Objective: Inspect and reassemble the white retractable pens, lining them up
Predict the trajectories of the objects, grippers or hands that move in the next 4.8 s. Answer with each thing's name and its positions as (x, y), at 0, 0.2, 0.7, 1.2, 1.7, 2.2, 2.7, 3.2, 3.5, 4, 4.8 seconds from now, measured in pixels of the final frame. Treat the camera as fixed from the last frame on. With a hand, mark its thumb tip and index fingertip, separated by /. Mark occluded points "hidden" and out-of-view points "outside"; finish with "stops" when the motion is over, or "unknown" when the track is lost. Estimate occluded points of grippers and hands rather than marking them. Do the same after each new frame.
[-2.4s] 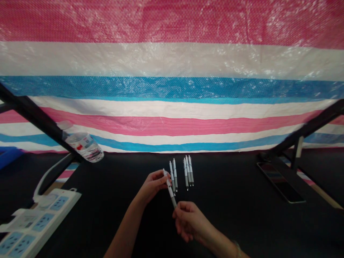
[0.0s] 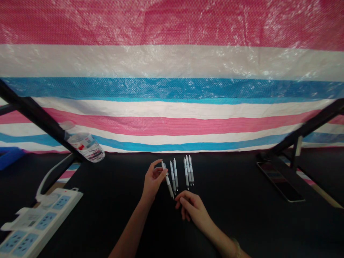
white retractable pen with grey grip: (168, 180) (167, 178) (172, 176) (171, 172) (172, 172) (173, 172) stops
white retractable pen with grey grip: (186, 173) (186, 173) (186, 173) (186, 173) (185, 172) (184, 173) (188, 175) (173, 179) (173, 184) stops
left hand: (168, 170)/(162, 162) (169, 172)/(164, 161) (175, 192)/(179, 175) (178, 192)/(182, 181) (178, 192)/(182, 184) (180, 192)/(184, 184) (180, 189)/(183, 179) (170, 171)/(171, 171) (171, 173)/(172, 174) (175, 175)/(170, 178) (173, 174)/(170, 176)
right hand: (178, 197)/(176, 202) (178, 197)/(176, 203) (181, 196)/(178, 199) (189, 193)/(182, 189) (186, 191)/(183, 190) (184, 192)/(182, 192) (190, 189)/(186, 188) (182, 196)/(187, 196) (180, 197)/(171, 205) (178, 200)/(176, 214) (179, 198)/(173, 204)

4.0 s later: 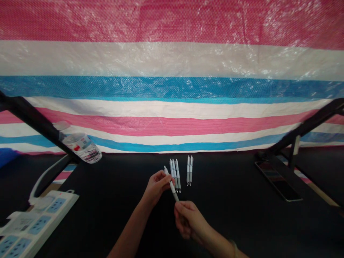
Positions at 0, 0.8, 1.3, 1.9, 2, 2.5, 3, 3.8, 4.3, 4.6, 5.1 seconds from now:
white retractable pen with grey grip: (172, 186) (171, 186) (171, 186) (170, 186) (169, 186) (159, 176) (170, 188) (170, 187) (170, 186) stops
left hand: (173, 176)/(168, 179) (171, 175)/(168, 177) (171, 175)/(168, 177) (170, 174)/(167, 177) (169, 174)/(167, 176) (156, 166)/(155, 166) (171, 179)/(169, 180) (170, 176)/(167, 177) stops
right hand: (176, 201)/(175, 215) (177, 200)/(171, 206) (177, 200)/(172, 205) (175, 204)/(176, 208) (175, 206)/(175, 209) (173, 214)/(176, 212) (174, 209)/(178, 209) (176, 201)/(173, 208) (176, 202)/(176, 209) (175, 202)/(175, 211) (178, 198)/(174, 212)

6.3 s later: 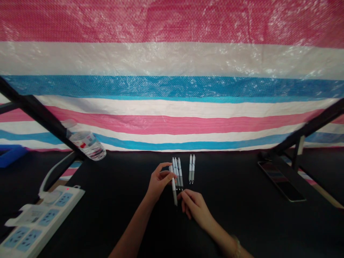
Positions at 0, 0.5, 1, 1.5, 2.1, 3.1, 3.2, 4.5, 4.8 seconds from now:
white retractable pen with grey grip: (174, 186) (171, 183) (169, 176) (170, 177) (173, 176) (173, 172) stops
white retractable pen with grey grip: (190, 169) (190, 169) (190, 169) (190, 169) (192, 170) (204, 175) (199, 173) (173, 184) (173, 185)
left hand: (175, 174)/(172, 165) (172, 171)/(168, 162) (171, 171)/(165, 158) (168, 170)/(167, 164) (173, 174)/(172, 168) (173, 174)/(172, 166) (172, 173)/(171, 165) (171, 171)/(173, 176) (170, 171)/(172, 175)
right hand: (181, 192)/(178, 201) (181, 192)/(178, 202) (181, 192)/(178, 201) (196, 185)/(187, 178) (189, 187)/(186, 186) (211, 178)/(215, 180) (212, 178)/(216, 180) (179, 197)/(176, 202) (179, 197)/(176, 204)

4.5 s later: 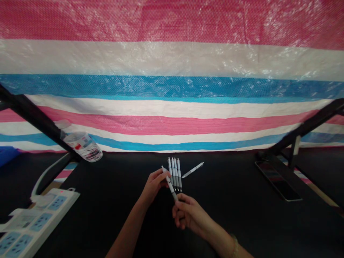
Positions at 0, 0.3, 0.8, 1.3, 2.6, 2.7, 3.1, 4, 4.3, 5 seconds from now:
right hand: (176, 199)/(174, 203) (177, 199)/(173, 206) (177, 198)/(174, 204) (174, 208)/(177, 207) (174, 206)/(178, 206) (176, 203)/(176, 208) (175, 201)/(178, 205) (178, 196)/(177, 205) (179, 193)/(175, 207) (180, 192)/(175, 209)

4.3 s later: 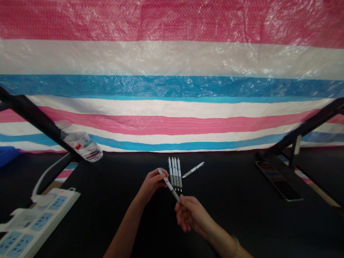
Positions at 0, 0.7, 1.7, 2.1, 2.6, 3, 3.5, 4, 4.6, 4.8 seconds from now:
white retractable pen with grey grip: (170, 186) (170, 186) (170, 187) (173, 182) (170, 183) (168, 181) (167, 179) (167, 180) (168, 176) (167, 174)
left hand: (167, 175)/(167, 176) (167, 175)/(168, 176) (167, 175)/(170, 173) (174, 176)/(171, 162) (173, 175)/(167, 161) (171, 174)/(165, 160) (169, 172)/(161, 158) (170, 173)/(164, 160) (169, 173)/(164, 160) (168, 173)/(165, 162)
right hand: (180, 193)/(175, 207) (180, 192)/(175, 209) (178, 198)/(177, 217) (178, 193)/(175, 205) (179, 193)/(175, 203) (177, 195)/(175, 204) (177, 196)/(175, 204) (177, 196)/(175, 204) (178, 195)/(175, 203) (184, 190)/(181, 192)

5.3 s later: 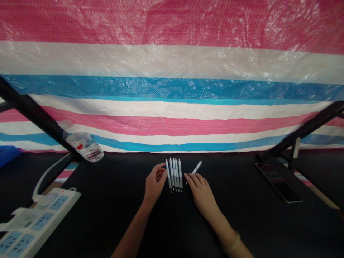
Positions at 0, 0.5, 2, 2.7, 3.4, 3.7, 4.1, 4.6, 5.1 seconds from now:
white retractable pen with grey grip: (194, 172) (198, 179) (175, 185) (168, 185) (168, 187) (168, 187) (169, 186) (170, 186) (158, 177)
left hand: (167, 172)/(166, 165) (167, 172)/(166, 166) (169, 172)/(169, 178) (164, 170)/(163, 175) (165, 170)/(164, 175) (165, 171)/(164, 175) (166, 170)/(165, 175) (167, 171)/(167, 176) (150, 165)/(150, 168)
right hand: (196, 187)/(185, 176) (194, 187)/(191, 185) (181, 196)/(176, 195) (178, 195)/(175, 207) (176, 199)/(174, 204) (177, 200)/(174, 205) (177, 202)/(175, 205) (175, 206)/(179, 205) (173, 212)/(179, 206)

